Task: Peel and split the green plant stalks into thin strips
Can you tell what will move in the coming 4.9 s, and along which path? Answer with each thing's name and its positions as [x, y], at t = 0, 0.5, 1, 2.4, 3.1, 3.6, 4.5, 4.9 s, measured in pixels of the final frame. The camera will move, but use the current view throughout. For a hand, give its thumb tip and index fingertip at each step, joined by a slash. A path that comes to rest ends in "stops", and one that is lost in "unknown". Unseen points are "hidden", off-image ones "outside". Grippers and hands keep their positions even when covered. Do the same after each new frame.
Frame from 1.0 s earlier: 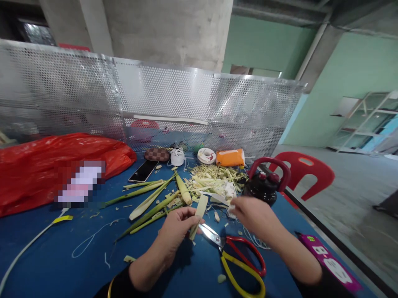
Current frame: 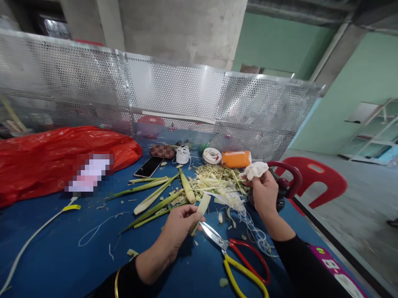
pale green leaf strip: [201, 211] [200, 202] [197, 207] [197, 211] [200, 228] [198, 232] [188, 228] [185, 221]
crumpled white tissue: [255, 171] [189, 207] [214, 193] [219, 175] stops
left hand: [204, 213]/[203, 216] [202, 213]/[202, 213] [203, 209]/[197, 210] [188, 193]/[183, 205] [201, 204]/[199, 212] [203, 208]/[203, 215] [198, 199]/[194, 211] [190, 194]/[188, 204]
right hand: [252, 173]/[248, 167] [199, 217]/[192, 214] [216, 195]/[216, 201] [215, 197]/[213, 197] [203, 206]/[204, 207] [202, 206]/[207, 212] [205, 216]/[204, 224] [198, 239]/[200, 252]

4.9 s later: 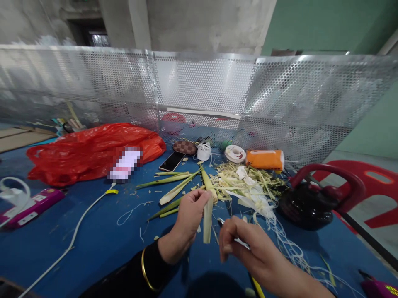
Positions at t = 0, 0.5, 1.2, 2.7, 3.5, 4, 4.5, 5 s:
scissors with yellow and red handles: [249, 251] [249, 251] [249, 251] [271, 239] [273, 241] [273, 235] [246, 244] [251, 244]
pale green leaf strip: [208, 218] [213, 221] [218, 216] [219, 197] [239, 205] [244, 199] [217, 194] [212, 195]
left hand: [214, 190]/[210, 200] [218, 194]/[214, 203] [215, 192]/[216, 204] [221, 197]/[222, 203] [241, 206]/[241, 212] [247, 200]/[243, 206] [223, 197]/[217, 197] [211, 191]/[207, 192]
right hand: [224, 239]/[226, 253] [259, 187]/[254, 182] [215, 221]/[224, 235] [270, 255]/[258, 225] [265, 253]/[254, 227] [263, 240]/[255, 226] [264, 263]/[263, 261] [212, 194]/[216, 200]

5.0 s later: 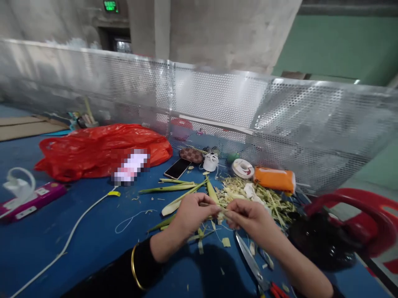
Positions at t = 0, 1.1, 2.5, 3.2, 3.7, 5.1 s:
pale green leaf strip: [221, 213] [218, 207] [221, 198] stops
left hand: [221, 208]/[216, 209] [210, 191]/[216, 197] [224, 209]/[222, 212] [224, 210]/[222, 211] [227, 211]/[224, 216] [223, 206]/[220, 219]
right hand: [221, 212]/[225, 220] [226, 224]/[218, 221] [226, 210]/[227, 216] [228, 214]/[220, 217] [228, 212]/[230, 211] [226, 211]/[231, 202]

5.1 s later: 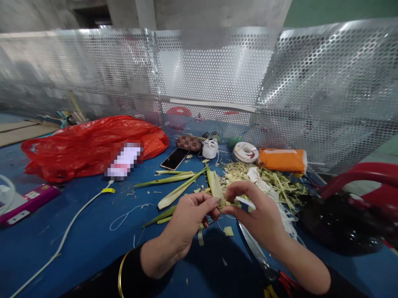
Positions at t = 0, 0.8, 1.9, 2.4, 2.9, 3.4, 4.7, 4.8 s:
left hand: [220, 197]/[218, 211] [220, 202]/[217, 214] [229, 211]/[229, 212] [228, 209]/[228, 211] [225, 207]/[221, 216] [220, 203]/[217, 212] [220, 204]/[220, 213] [220, 203]/[220, 213]
right hand: [224, 203]/[230, 192] [232, 212]/[217, 213] [230, 201]/[232, 198] [227, 199]/[231, 207] [224, 200]/[230, 212] [230, 203]/[221, 206] [225, 204]/[225, 209] [226, 204]/[226, 209]

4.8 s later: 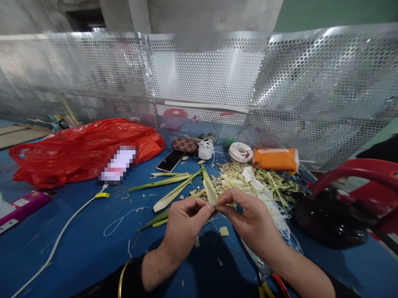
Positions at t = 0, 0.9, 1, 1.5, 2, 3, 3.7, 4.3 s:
left hand: [214, 204]/[214, 214] [217, 203]/[217, 206] [217, 203]/[217, 205] [216, 203]/[214, 205] [213, 200]/[209, 202] [212, 203]/[211, 205] [214, 202]/[212, 211] [217, 204]/[214, 207]
right hand: [220, 205]/[219, 210] [216, 204]/[215, 210] [216, 204]/[218, 211] [218, 205]/[219, 211] [216, 200]/[215, 206] [220, 202]/[214, 206] [217, 201]/[217, 206] [216, 200]/[214, 193]

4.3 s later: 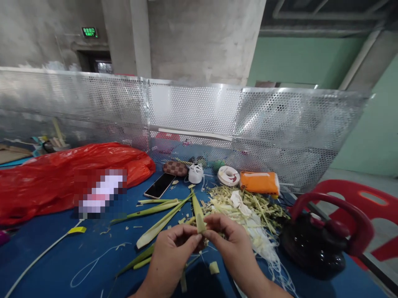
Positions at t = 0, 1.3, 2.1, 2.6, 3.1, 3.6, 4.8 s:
right hand: [205, 230]/[204, 223] [201, 230]/[199, 236] [206, 231]/[206, 238] [207, 231]/[208, 237] [205, 231]/[206, 232] [205, 232]/[206, 230] [205, 229]/[205, 225]

